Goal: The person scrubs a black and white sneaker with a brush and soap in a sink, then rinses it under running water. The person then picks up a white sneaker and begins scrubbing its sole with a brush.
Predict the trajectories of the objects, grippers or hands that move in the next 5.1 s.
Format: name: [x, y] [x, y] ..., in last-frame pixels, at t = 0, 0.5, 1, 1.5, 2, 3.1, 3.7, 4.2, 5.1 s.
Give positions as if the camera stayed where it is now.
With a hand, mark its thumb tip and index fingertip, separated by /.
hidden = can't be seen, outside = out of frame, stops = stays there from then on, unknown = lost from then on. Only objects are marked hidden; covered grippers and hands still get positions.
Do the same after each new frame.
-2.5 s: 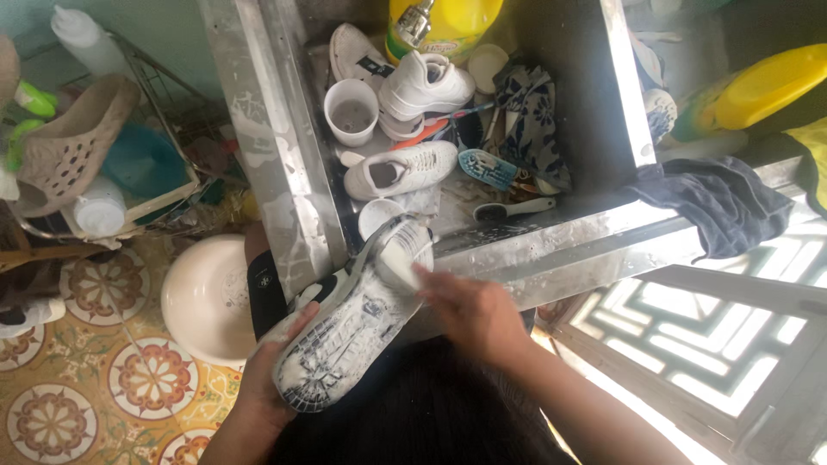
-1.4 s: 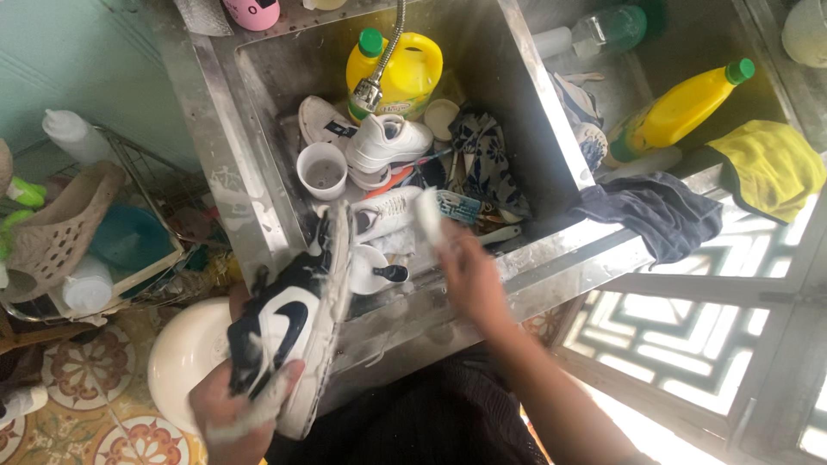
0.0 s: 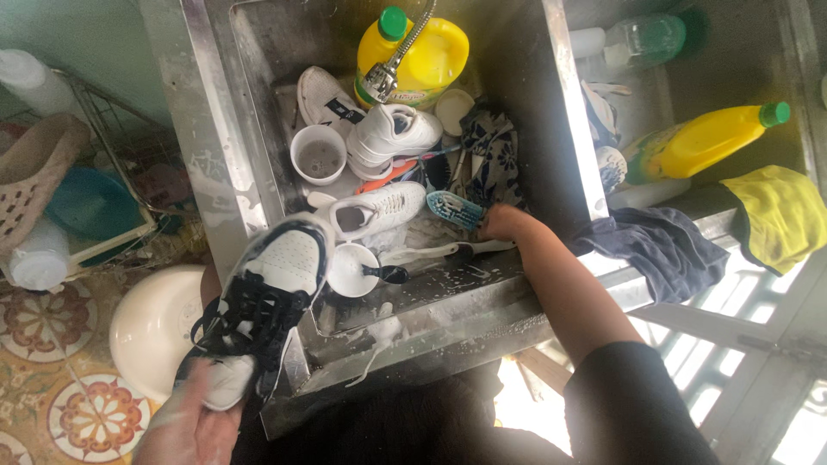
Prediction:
black and white sneaker: [258, 310] [283, 328] [294, 333] [297, 332] [345, 325] [346, 325] [347, 327] [350, 323] [352, 321]
white scrub brush with black bristles: [486, 248] [470, 247] [436, 257] [380, 273] [428, 344] [407, 390] [441, 377] [431, 407] [456, 359]
left hand: [198, 356]/[217, 334] [250, 382]/[248, 353] [270, 384]/[276, 347] [271, 352]/[285, 342] [336, 353]/[340, 351] [331, 351]/[334, 337] [327, 357]/[327, 337] [331, 347]/[328, 341] [331, 349]/[331, 341]
right hand: [478, 238]/[489, 230] [484, 256]/[497, 250] [398, 273]/[397, 265] [412, 259]/[404, 242] [435, 326]/[443, 301] [427, 356]/[429, 329] [431, 362]/[433, 339] [431, 367]/[433, 344] [441, 361]/[441, 342]

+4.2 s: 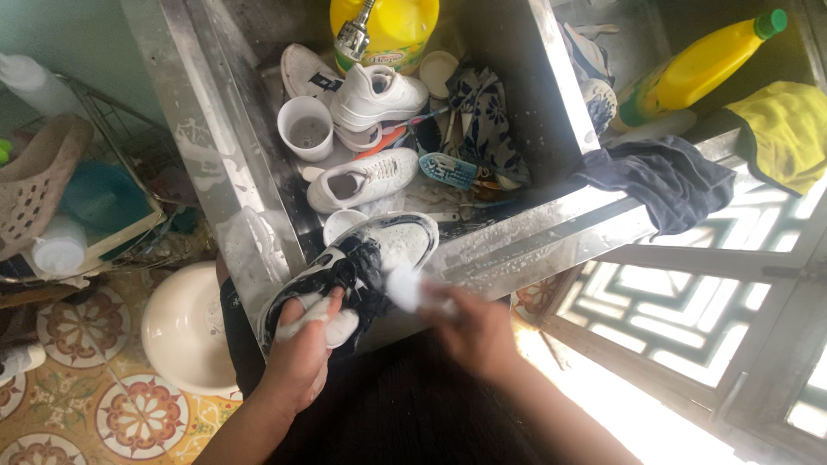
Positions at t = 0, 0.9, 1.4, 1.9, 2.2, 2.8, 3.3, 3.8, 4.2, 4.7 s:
black and white sneaker: [351, 275] [353, 275] [351, 275] [352, 277] [345, 281] [333, 267] stops
white scrub brush with black bristles: [415, 293] [442, 265] [421, 284] [393, 279] [388, 254] [376, 283] [382, 235] [360, 254] [385, 221] [332, 318]
left hand: [334, 296]/[333, 295] [335, 300]/[336, 296] [334, 302]/[333, 295] [336, 299]/[335, 295] [342, 310]/[346, 299] [361, 318]/[366, 307] [379, 335]/[379, 335] [392, 340]/[388, 326] [395, 341]/[381, 317] [388, 341]/[393, 320]
right hand: [428, 299]/[429, 279] [440, 299]/[439, 283] [432, 304]/[431, 281] [419, 287]/[414, 260] [408, 271]/[395, 243] [401, 287]/[401, 256] [397, 269]/[388, 248] [393, 271]/[376, 252] [396, 257]/[396, 232] [368, 323]/[355, 293]

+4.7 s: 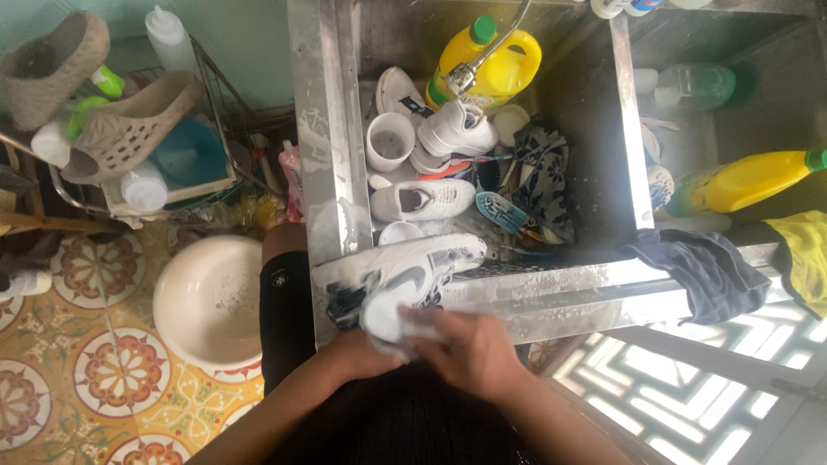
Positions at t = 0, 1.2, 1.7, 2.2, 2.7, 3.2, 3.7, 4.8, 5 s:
black and white sneaker: [395, 274] [348, 266] [351, 262] [410, 256] [413, 258] [408, 260] [409, 257] [407, 260] [406, 264]
white scrub brush with black bristles: [394, 319] [439, 235] [425, 241] [438, 285] [429, 307] [428, 297] [435, 287] [415, 325] [453, 281]
left hand: [435, 355]/[435, 337] [326, 291]/[336, 281] [306, 290]/[326, 278] [383, 267]/[421, 269] [379, 260]/[427, 271] [377, 264]/[425, 270] [374, 262]/[425, 267] [375, 262]/[425, 270] [373, 262]/[418, 263]
right hand: [427, 332]/[420, 302] [443, 247]/[445, 229] [428, 249]/[431, 235] [444, 323]/[449, 295] [445, 318]/[444, 290] [446, 314]/[445, 289] [445, 305]/[439, 282] [437, 326]/[434, 306] [440, 315]/[440, 289]

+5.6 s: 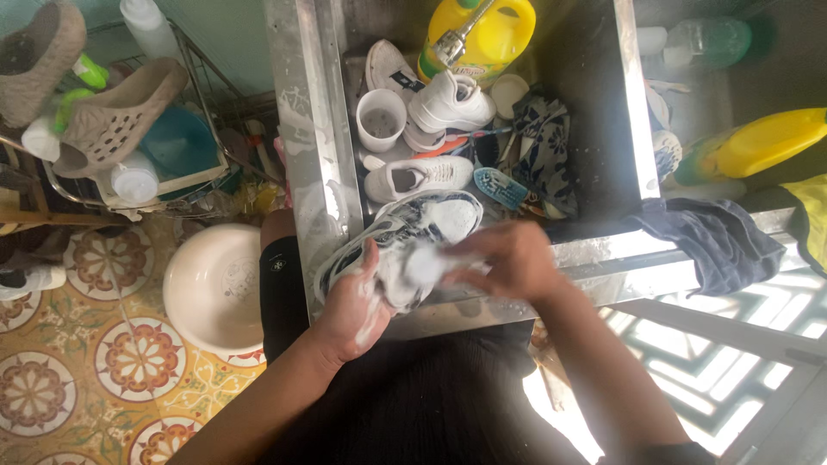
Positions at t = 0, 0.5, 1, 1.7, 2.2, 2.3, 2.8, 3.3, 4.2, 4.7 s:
white scrub brush with black bristles: [435, 265] [530, 236] [511, 235] [486, 226] [489, 230] [499, 221] [488, 233] [498, 230] [387, 312] [432, 259]
left hand: [364, 243]/[415, 247] [407, 269]/[414, 247] [388, 252]/[419, 243] [391, 254]/[422, 245] [395, 256]/[427, 244] [392, 259]/[419, 245] [395, 257]/[424, 248] [394, 258]/[424, 250] [335, 228]/[425, 241] [328, 236]/[410, 238]
right hand: [431, 294]/[428, 262] [499, 258]/[509, 245] [486, 230]/[467, 264] [461, 228]/[452, 251] [454, 230]/[452, 264] [456, 236]/[454, 264] [459, 242]/[450, 271] [446, 241]/[449, 270] [433, 306]/[423, 281] [435, 290]/[434, 268]

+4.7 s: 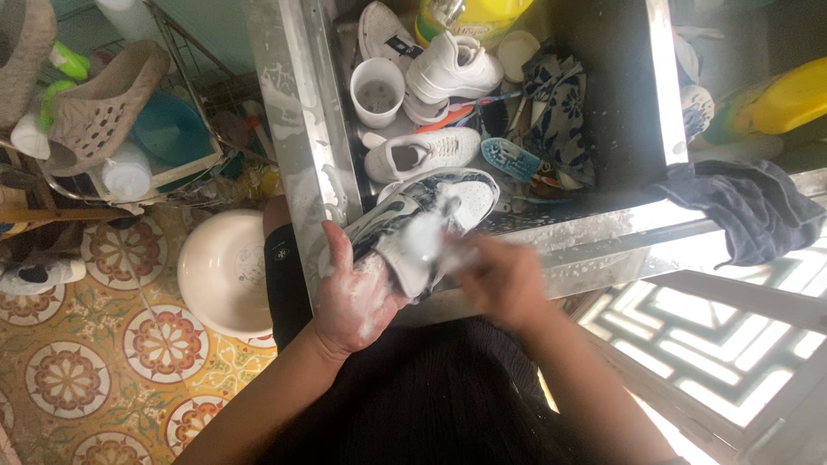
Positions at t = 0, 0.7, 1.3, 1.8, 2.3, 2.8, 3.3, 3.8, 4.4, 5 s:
black and white sneaker: [416, 226] [420, 229] [380, 240] [400, 231] [393, 238] [389, 240] [407, 236] [397, 241] [407, 230] [413, 222]
white scrub brush with black bristles: [434, 243] [439, 261] [460, 229] [395, 305] [418, 265] [444, 248] [415, 276] [469, 224] [455, 226] [438, 226]
left hand: [323, 226]/[410, 222] [342, 225]/[433, 231] [400, 292]/[405, 286] [416, 315]/[413, 278] [400, 298]/[402, 289] [394, 306]/[406, 289] [399, 302]/[406, 271] [404, 294]/[406, 267] [345, 241]/[379, 237] [353, 217]/[364, 210]
right hand: [440, 275]/[437, 252] [466, 272]/[461, 245] [465, 257]/[471, 229] [438, 300]/[434, 274] [439, 282]/[429, 260] [448, 276]/[445, 252] [448, 274]/[445, 243] [469, 264]/[469, 239] [453, 269]/[450, 237] [447, 254]/[445, 224]

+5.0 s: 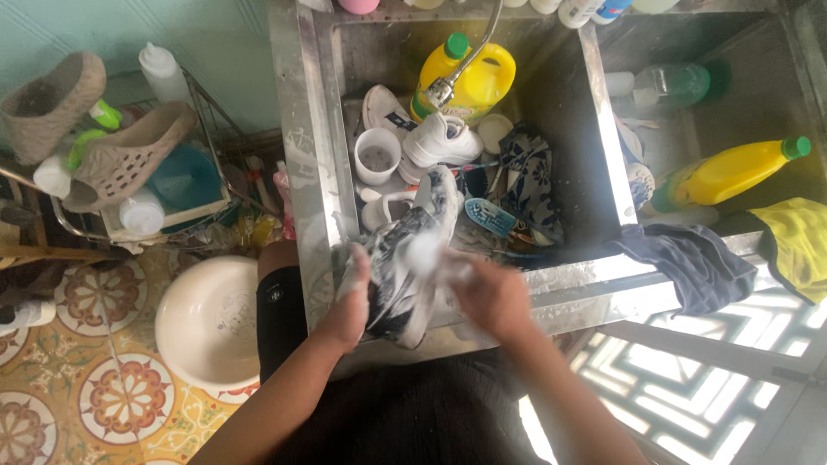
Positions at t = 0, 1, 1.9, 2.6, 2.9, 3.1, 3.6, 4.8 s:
black and white sneaker: [408, 258] [414, 259] [409, 256] [350, 247] [355, 245] [377, 243] [404, 255] [424, 269]
white scrub brush with black bristles: [433, 261] [451, 255] [395, 301] [416, 246] [424, 227] [452, 256] [450, 281] [501, 263]
left hand: [356, 250]/[364, 246] [412, 320]/[398, 268] [410, 326]/[408, 280] [365, 336]/[340, 295] [370, 344]/[343, 296] [398, 328]/[389, 275] [426, 315]/[432, 259] [445, 304]/[422, 257]
right hand: [440, 287]/[439, 259] [449, 284]/[450, 254] [432, 302]/[425, 273] [401, 254]/[401, 253] [435, 248]/[433, 226] [460, 285]/[459, 246] [451, 311]/[459, 278] [484, 289]/[499, 268]

